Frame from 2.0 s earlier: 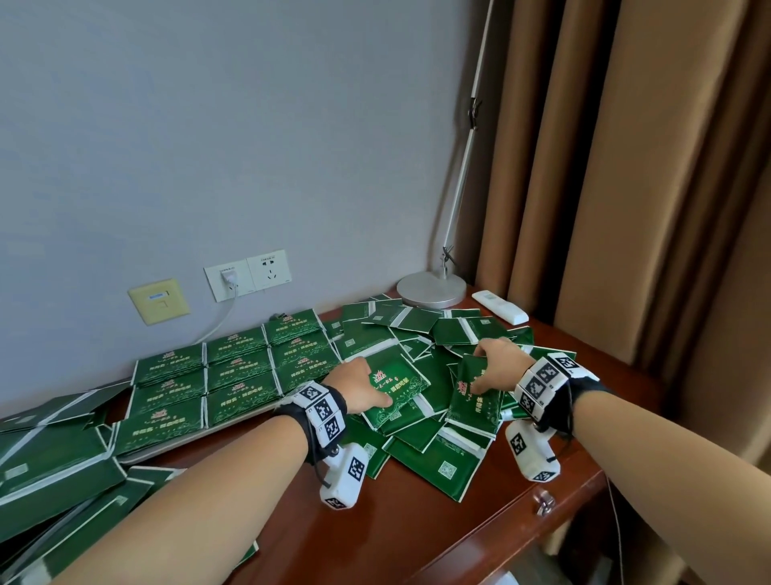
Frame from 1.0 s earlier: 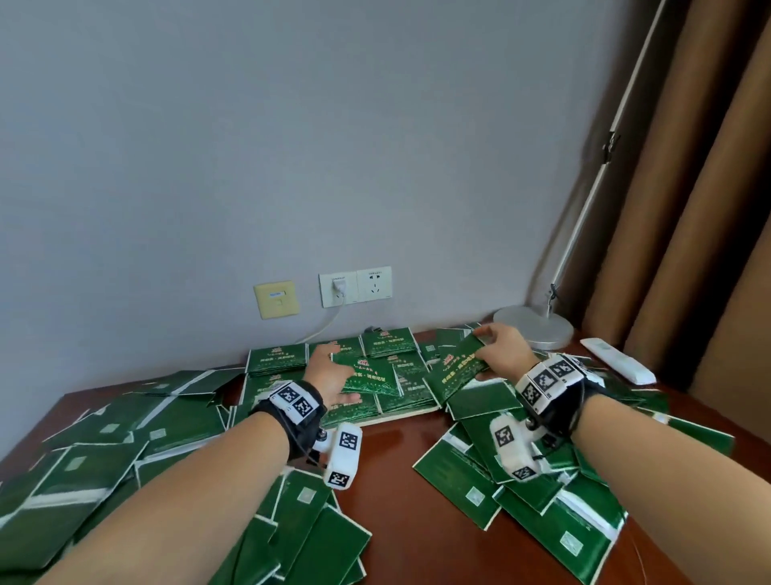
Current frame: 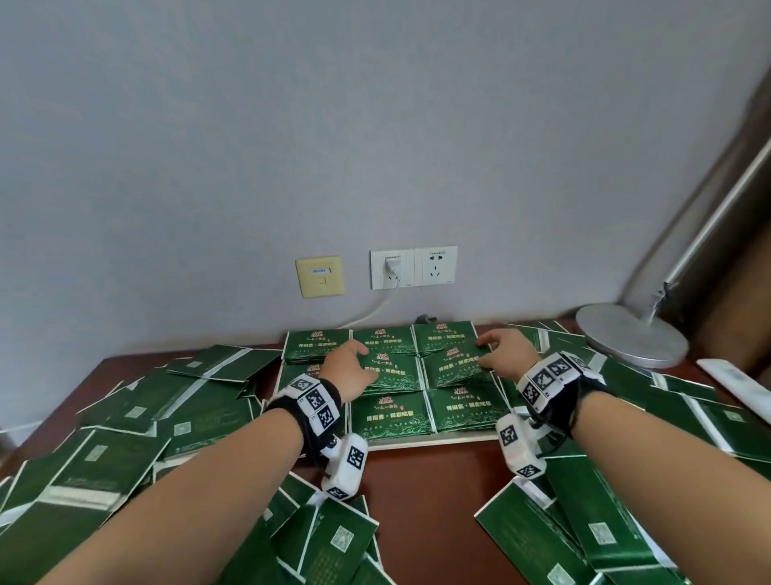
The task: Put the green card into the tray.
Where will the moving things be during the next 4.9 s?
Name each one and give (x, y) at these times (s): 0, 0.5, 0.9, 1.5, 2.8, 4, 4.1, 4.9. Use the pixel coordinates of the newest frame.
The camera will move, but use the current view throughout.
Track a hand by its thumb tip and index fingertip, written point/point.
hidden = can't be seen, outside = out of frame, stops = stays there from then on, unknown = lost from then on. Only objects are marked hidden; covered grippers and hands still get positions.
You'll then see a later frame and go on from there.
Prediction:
green card packet: (389, 372) (400, 373) (405, 372) (399, 378) stops
green card packet: (595, 369) (595, 369) (595, 369) (595, 369) (595, 369) (595, 369) (595, 369) (633, 385)
green card packet: (717, 429) (717, 429) (717, 429) (717, 429) (717, 429) (710, 424) (711, 422) (758, 437)
left hand: (375, 372)/(365, 350) (396, 380)/(401, 371) (400, 388)/(409, 376) (412, 380)/(423, 366) (742, 512)/(743, 492) (660, 433)/(650, 413) (657, 432)/(646, 411) (642, 429)/(629, 434)
right hand: (481, 365)/(475, 345) (462, 374)/(455, 363) (458, 385)/(456, 366) (479, 377)/(476, 347) outside outside/(758, 442) outside/(761, 441) outside

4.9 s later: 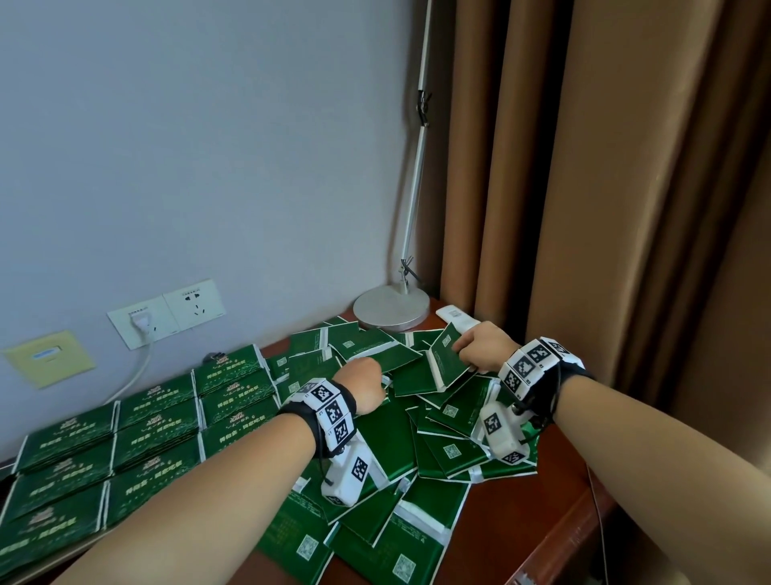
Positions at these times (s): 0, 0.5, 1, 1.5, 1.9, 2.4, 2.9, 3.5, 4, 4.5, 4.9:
green card packet: (376, 351) (375, 362) (354, 418) (348, 438) (353, 437) (335, 440) (191, 436) outside (45, 477) (60, 474) (69, 472)
green card packet: (443, 358) (450, 382) (451, 405) (432, 442) (433, 440) (403, 397) (272, 386) (167, 412) (169, 423) (171, 425) (200, 400)
left hand: (376, 386)/(368, 394) (348, 381)/(359, 381) (312, 412)/(317, 408) (338, 451)/(332, 417) (351, 467)/(344, 408) (331, 441)/(326, 393) (174, 433)/(173, 406) outside (32, 483)/(4, 474) (54, 481)/(16, 475) (77, 482)/(76, 458)
right hand: (470, 355)/(453, 356) (457, 374)/(454, 373) (457, 400)/(445, 362) (421, 435)/(437, 417) (415, 458)/(436, 406) (410, 396)/(408, 344) (287, 373)/(282, 337) (167, 399)/(171, 366) (165, 412)/(179, 381) (169, 423)/(178, 393) (199, 400)/(204, 375)

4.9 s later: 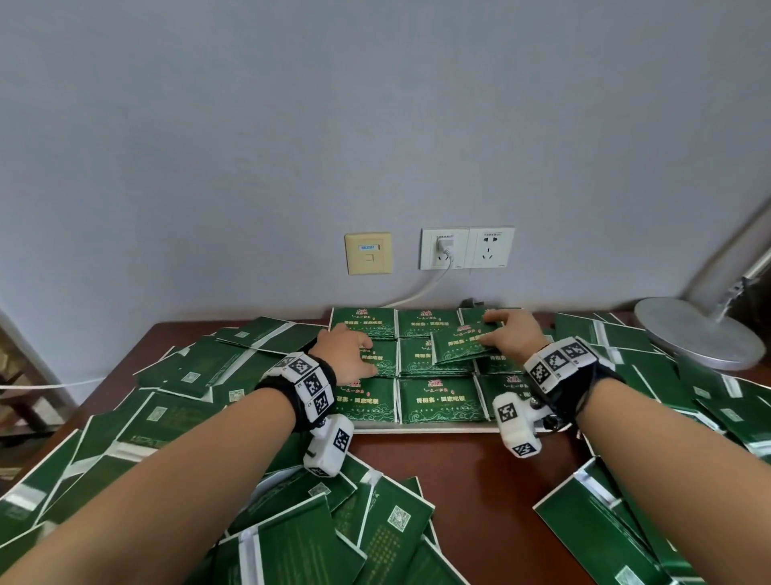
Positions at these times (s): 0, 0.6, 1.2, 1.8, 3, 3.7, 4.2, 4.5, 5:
green card packet: (464, 341) (500, 351) (494, 355) (502, 351) stops
green card packet: hidden hidden hidden hidden (670, 435) (663, 434) (657, 422) (685, 436) (684, 483)
left hand: (377, 369)/(371, 346) (378, 366)/(368, 343) (380, 368)/(376, 346) (383, 360)/(382, 335) (683, 482)/(686, 453) (657, 467)/(650, 428) (643, 459)/(653, 433) (665, 440)/(665, 418) (669, 461)/(665, 431)
right hand: (479, 344)/(483, 321) (535, 345)/(521, 333) (497, 363)/(499, 344) (507, 357)/(507, 333) outside outside outside outside outside

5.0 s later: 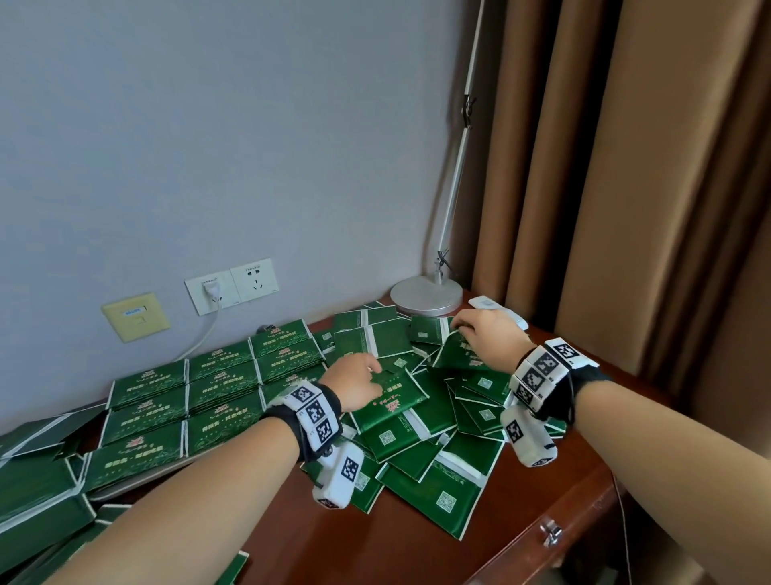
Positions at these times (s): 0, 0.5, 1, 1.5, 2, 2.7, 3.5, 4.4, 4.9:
green card packet: (392, 398) (397, 392) (394, 394) (396, 380) (374, 392) (239, 397) (222, 413) stops
green card packet: (460, 353) (456, 381) (444, 367) (438, 374) (403, 400) (316, 368) (295, 388) stops
left hand: (380, 388)/(381, 369) (396, 410)/(393, 389) (390, 411)/(385, 362) (396, 378)/(396, 357) (384, 380)/(391, 352) (228, 393)/(220, 355) (218, 427)/(196, 409) (233, 403)/(220, 394) (348, 408)/(346, 387)
right hand: (462, 324)/(454, 327) (448, 373)/(440, 349) (448, 386)/(444, 372) (432, 354)/(435, 351) (401, 363)/(411, 363) (342, 350)/(346, 339) (306, 384)/(311, 361) (321, 363)/(325, 345) (436, 395)/(432, 368)

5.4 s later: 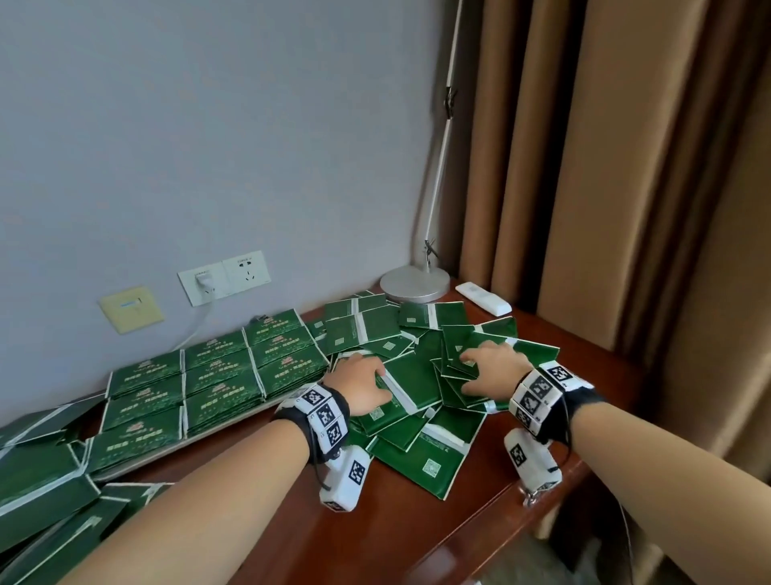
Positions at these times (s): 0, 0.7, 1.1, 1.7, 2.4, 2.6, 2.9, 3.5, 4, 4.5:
green card packet: (400, 391) (400, 391) (400, 391) (404, 397) (373, 369) (380, 387) (381, 389) (393, 386) (326, 379) (147, 413)
green card packet: (470, 359) (473, 365) (484, 383) (484, 382) (474, 388) (469, 390) (469, 390) (474, 387) (394, 355) (242, 369)
left hand: (390, 394)/(385, 375) (404, 376)/(390, 367) (403, 384)/(391, 357) (405, 382)/(390, 350) (356, 363)/(357, 348) (349, 383)/(364, 366) (351, 379)/(375, 372) (389, 400)/(380, 362) (314, 371)/(315, 352) (130, 407)/(144, 392)
right hand: (460, 384)/(458, 353) (482, 367)/(479, 356) (495, 368)/(462, 344) (473, 354)/(475, 345) (472, 383)/(465, 364) (464, 391)/(457, 362) (462, 385)/(462, 355) (482, 388)/(485, 368) (422, 349)/(407, 336) (279, 352)/(250, 344)

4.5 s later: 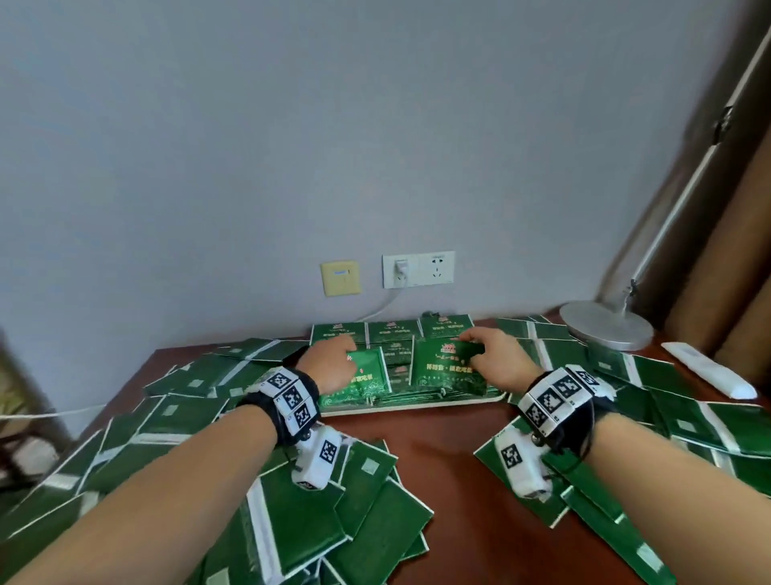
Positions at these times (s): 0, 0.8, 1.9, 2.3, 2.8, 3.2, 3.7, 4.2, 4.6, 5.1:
green card packet: (361, 374) (347, 388) stops
green card packet: (447, 364) (404, 378) (410, 379) stops
left hand: (350, 364)/(358, 354) (346, 400)/(351, 379) (380, 371)/(387, 357) (486, 393)/(492, 378) (562, 420)/(570, 407) (568, 418)/(580, 402) (593, 419)/(603, 407) (650, 436)/(655, 420) (707, 455)/(689, 429) (713, 467)/(673, 421)
right hand: (485, 360)/(456, 342) (414, 370)/(403, 355) (452, 366)/(443, 338) (586, 403)/(574, 364) (685, 440)/(671, 405) (710, 460)/(689, 420) (698, 449)/(678, 411) outside outside outside

